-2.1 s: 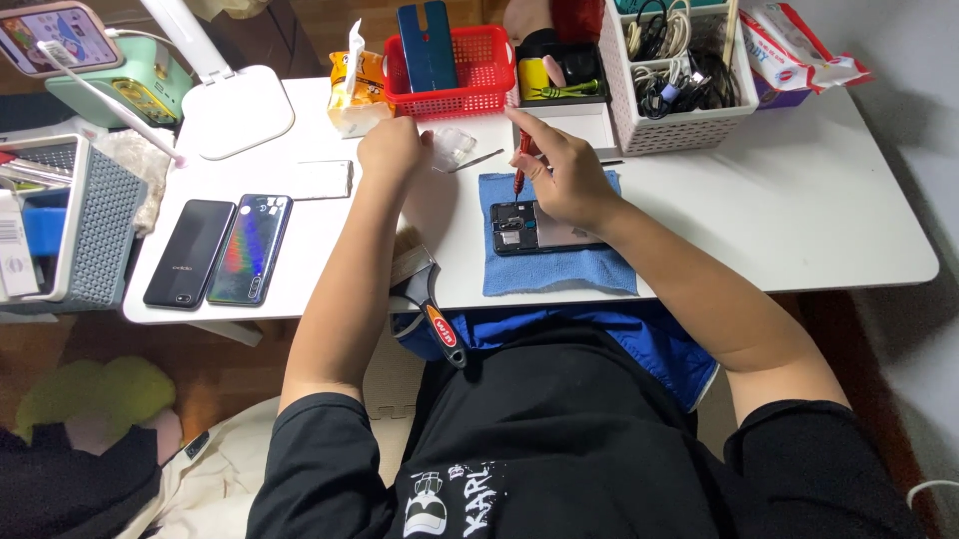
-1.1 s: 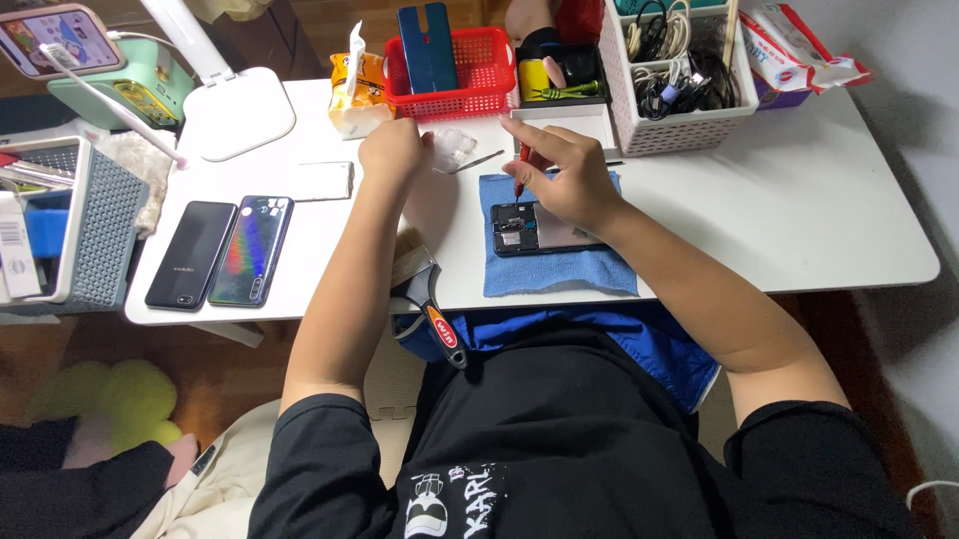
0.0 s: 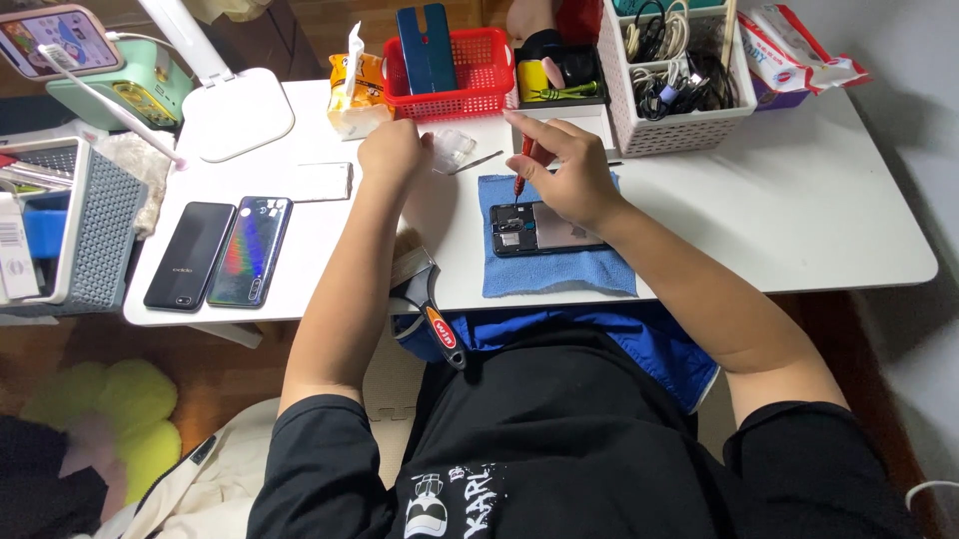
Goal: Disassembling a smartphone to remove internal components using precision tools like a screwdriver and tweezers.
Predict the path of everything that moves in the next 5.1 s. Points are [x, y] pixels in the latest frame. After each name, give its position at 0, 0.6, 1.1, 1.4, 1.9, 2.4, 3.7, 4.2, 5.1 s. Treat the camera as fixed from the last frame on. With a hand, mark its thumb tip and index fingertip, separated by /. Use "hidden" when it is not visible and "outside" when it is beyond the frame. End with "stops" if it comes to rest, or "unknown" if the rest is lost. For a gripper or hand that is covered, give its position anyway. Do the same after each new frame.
right hand: [512, 157]/[509, 115] [513, 158]/[508, 110] [507, 169]/[500, 114] [502, 173]/[498, 113] [507, 170]/[496, 118] [503, 176]/[496, 115] stops

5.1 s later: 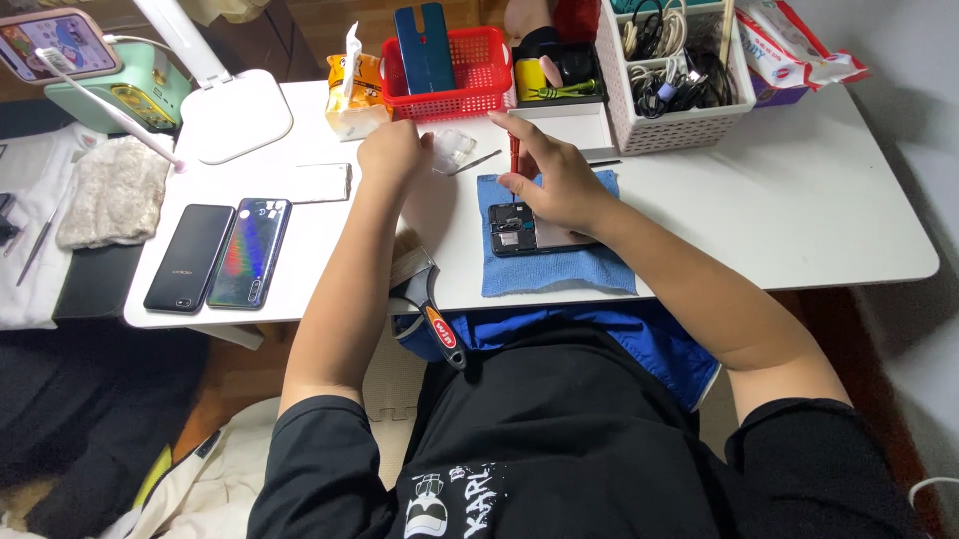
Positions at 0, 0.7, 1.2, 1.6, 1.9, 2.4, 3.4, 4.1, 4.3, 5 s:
red precision screwdriver: [514, 157] [517, 155] [518, 155] [522, 150] [535, 140] [529, 142] [531, 140] [534, 138] [534, 137] [542, 136]
small clear plastic screw box: [453, 148] [453, 148] [462, 144] [467, 144] [473, 152] [482, 153] stops
left hand: [431, 138]/[414, 145] [431, 139]/[414, 146] [438, 132]/[423, 134] [437, 129]/[427, 130] [453, 143]/[450, 139] [474, 145]/[463, 144] [484, 149]/[463, 144] [486, 155]/[463, 146] [490, 165]/[464, 147] [474, 146]/[468, 132]
right hand: [505, 177]/[497, 115] [509, 167]/[500, 113] [510, 164]/[501, 109] [511, 157]/[508, 105] [522, 140]/[543, 122] [515, 138]/[537, 130] [519, 137]/[539, 132] [528, 133]/[549, 128] [528, 131]/[549, 123] [535, 116]/[549, 85]

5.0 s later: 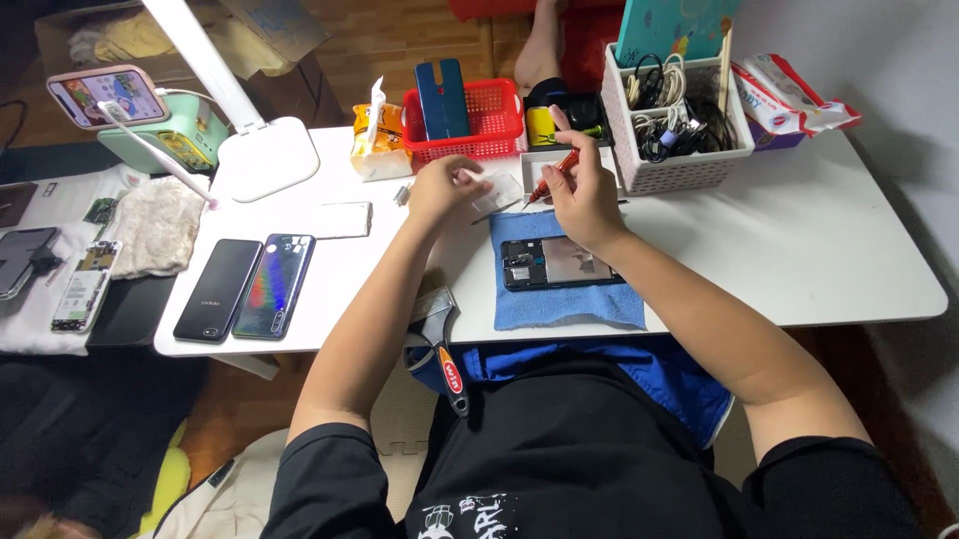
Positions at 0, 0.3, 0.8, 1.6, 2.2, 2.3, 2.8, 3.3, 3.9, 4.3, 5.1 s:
red precision screwdriver: [551, 178] [553, 178] [556, 175] [548, 190] [541, 197] [540, 198] [547, 196] [542, 204] stops
right hand: [545, 160]/[557, 132] [546, 163]/[556, 136] [546, 163]/[553, 135] [540, 174]/[537, 153] [535, 181]/[529, 159] [533, 181]/[528, 160] [537, 180]/[531, 161] [526, 194]/[521, 173] [520, 205]/[512, 181] [520, 210]/[506, 183] [526, 194]/[514, 173]

